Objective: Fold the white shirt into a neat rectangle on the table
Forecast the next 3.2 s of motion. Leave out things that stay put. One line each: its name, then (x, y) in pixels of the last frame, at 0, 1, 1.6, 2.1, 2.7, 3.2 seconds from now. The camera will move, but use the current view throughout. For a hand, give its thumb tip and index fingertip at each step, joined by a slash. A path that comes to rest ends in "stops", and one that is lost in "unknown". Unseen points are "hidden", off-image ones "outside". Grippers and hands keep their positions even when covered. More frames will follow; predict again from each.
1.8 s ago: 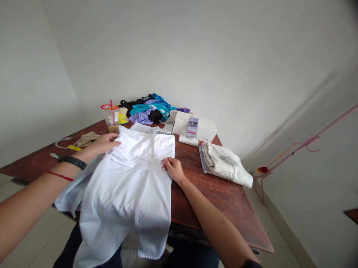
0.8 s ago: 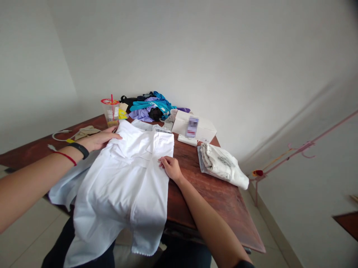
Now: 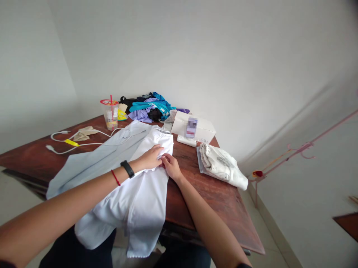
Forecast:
white shirt: (139, 192) (140, 196) (152, 187) (152, 191) (154, 183) (154, 182)
left hand: (161, 156)/(166, 149) (125, 205)/(127, 199) (167, 217)/(174, 204) (149, 217)/(157, 214) (154, 228)/(165, 229) (166, 236)/(161, 236)
right hand: (162, 156)/(160, 157) (161, 156)/(159, 154) (174, 150)/(174, 143) (169, 155)/(172, 147) stops

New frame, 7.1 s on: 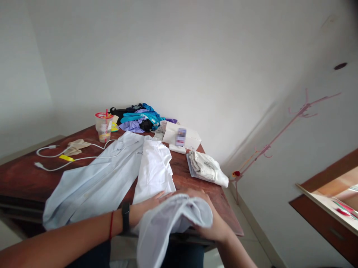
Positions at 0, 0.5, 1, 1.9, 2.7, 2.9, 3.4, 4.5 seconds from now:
right hand: (175, 209)/(170, 205) (157, 172)/(160, 175) (163, 167)/(162, 171) (164, 189)/(167, 176) (172, 227)/(160, 203) (172, 225)/(162, 204) (182, 207)/(179, 220) (171, 166)/(170, 173)

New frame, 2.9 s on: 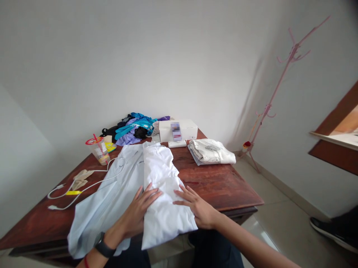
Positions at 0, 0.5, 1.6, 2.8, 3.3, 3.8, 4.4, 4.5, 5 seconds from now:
white shirt: (164, 199) (163, 205) (169, 191) (169, 192) (168, 197) (166, 194) stops
right hand: (188, 220)/(173, 204) (183, 204)/(187, 216) (173, 165)/(175, 171) (178, 170)/(180, 171) (177, 170)/(178, 173) (159, 189)/(163, 172) (159, 194)/(168, 172) stops

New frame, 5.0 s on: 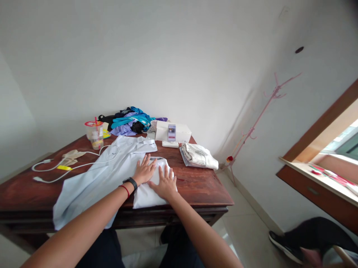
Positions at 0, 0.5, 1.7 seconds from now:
white shirt: (152, 185) (153, 187) (168, 207)
left hand: (155, 165)/(157, 159) (156, 164)/(156, 158) (163, 181)/(162, 174)

